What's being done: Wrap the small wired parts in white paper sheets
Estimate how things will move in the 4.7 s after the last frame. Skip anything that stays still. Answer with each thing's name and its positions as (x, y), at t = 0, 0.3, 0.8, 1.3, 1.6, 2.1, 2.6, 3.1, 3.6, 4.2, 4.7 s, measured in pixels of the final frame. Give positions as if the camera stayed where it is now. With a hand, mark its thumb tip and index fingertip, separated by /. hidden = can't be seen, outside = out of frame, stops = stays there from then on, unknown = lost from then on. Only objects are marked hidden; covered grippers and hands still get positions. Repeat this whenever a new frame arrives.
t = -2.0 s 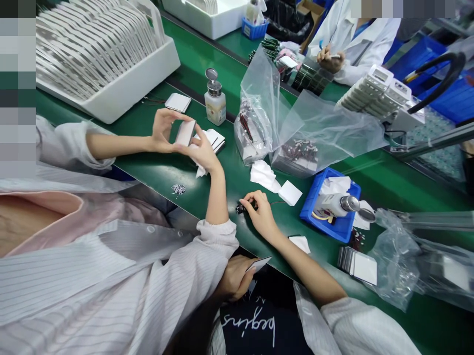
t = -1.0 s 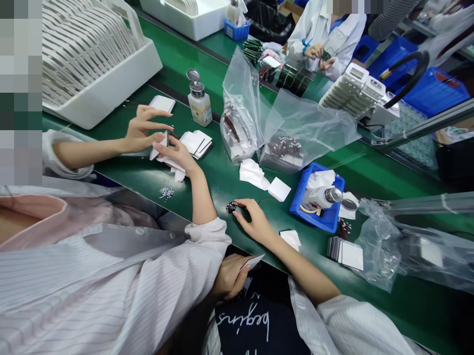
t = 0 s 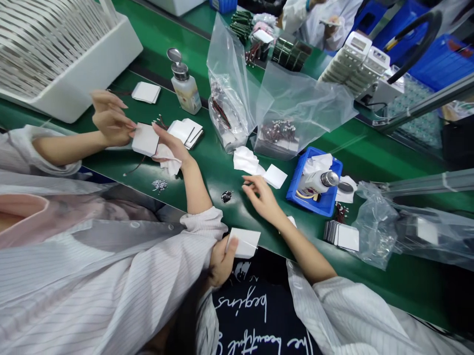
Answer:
white square wired panel: (244, 243) (252, 232) (271, 233) stops
small folded white wiping cloth: (292, 222) (292, 222) (287, 228) (289, 230) (287, 217) (279, 217) (278, 220) (280, 220) (288, 221) (293, 228) (298, 234)
left hand: (229, 204)/(232, 211) (247, 225)/(251, 231) (270, 230)/(269, 223) (268, 227)/(266, 214) stops
right hand: (245, 188)/(241, 182) (289, 204)/(282, 210) (281, 223)/(281, 223) (284, 227)/(279, 226) (284, 220)/(277, 216) (275, 222)/(269, 221) (274, 222)/(270, 221) (275, 222)/(270, 220) (278, 220)/(274, 220) (285, 225)/(280, 226) (287, 244)/(280, 243)

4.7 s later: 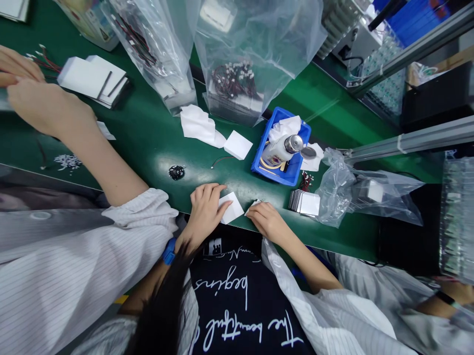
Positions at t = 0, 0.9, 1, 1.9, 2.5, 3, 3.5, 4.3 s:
white square wired panel: (230, 207) (231, 207) (232, 207) (236, 185) (238, 145) stops
small folded white wiping cloth: (254, 206) (264, 215) (263, 213) (271, 211) (271, 210) (260, 201) (263, 194) (263, 194)
white square panel with black edge: (310, 203) (310, 203) (310, 203) (310, 203) (310, 203) (310, 203) (310, 203) (248, 239)
left hand: (230, 201)/(225, 187) (231, 213)/(232, 195) (231, 225)/(236, 206) (237, 198)/(240, 186) (304, 197)/(309, 189) unknown
right hand: (249, 217)/(243, 216) (258, 213)/(254, 214) (259, 213)/(255, 215) (265, 211)/(260, 212) (265, 212)/(260, 212) (256, 195)/(257, 188) (297, 215)/(309, 203) (288, 251)/(255, 248)

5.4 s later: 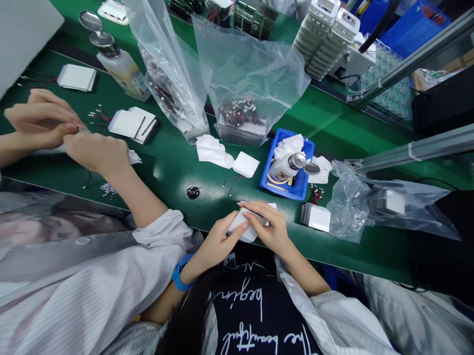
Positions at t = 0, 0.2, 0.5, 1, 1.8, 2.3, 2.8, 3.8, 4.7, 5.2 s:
white square panel with black edge: (246, 226) (244, 226) (244, 226) (244, 225) (244, 224) (235, 219) (231, 213) (236, 220) (240, 222) (236, 218)
left hand: (246, 223)/(250, 222) (245, 223)/(249, 222) (245, 222)/(250, 220) (244, 222)/(250, 219) (245, 220)/(249, 211) (240, 216)/(243, 216) (227, 214)/(235, 212) (229, 214)/(234, 223) (232, 214)/(235, 224) (229, 210)/(231, 221)
right hand: (247, 215)/(240, 204) (248, 216)/(238, 208) (246, 217)/(239, 209) (244, 214)/(239, 206) (242, 212)/(237, 213) (243, 213)/(234, 213) (229, 215)/(225, 204) (235, 208)/(228, 209) (234, 210)/(233, 212) (231, 205)/(230, 207)

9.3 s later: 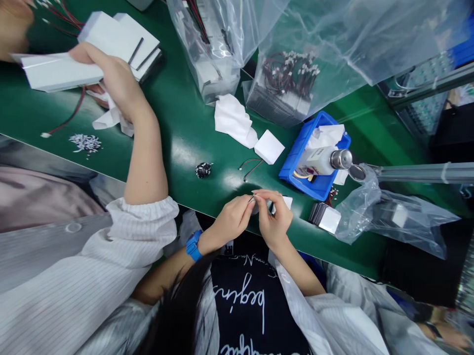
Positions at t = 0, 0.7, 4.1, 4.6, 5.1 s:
left hand: (253, 204)/(256, 211) (255, 206)/(258, 211) (248, 194)/(256, 197) unknown

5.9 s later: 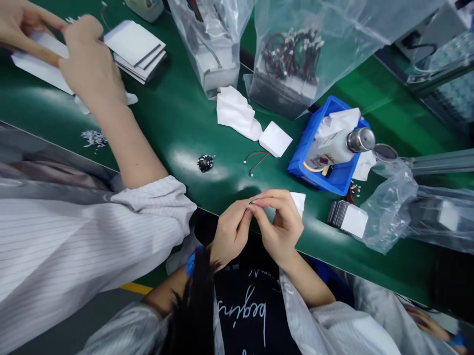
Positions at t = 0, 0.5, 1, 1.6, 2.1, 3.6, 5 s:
white square panel with black edge: (254, 204) (251, 189) (237, 185) (239, 186) (239, 184) (229, 188) hidden
left hand: (251, 209)/(264, 201) (247, 196)/(257, 182) (233, 193)/(247, 192) (235, 195)/(248, 191) (233, 188)/(243, 188) (214, 187)/(224, 198) unknown
right hand: (255, 203)/(255, 204) (253, 187)/(249, 185) (239, 178)/(238, 183) (241, 179)/(239, 185) (239, 183)/(241, 173) (267, 169)/(267, 175) (285, 155)/(288, 156)

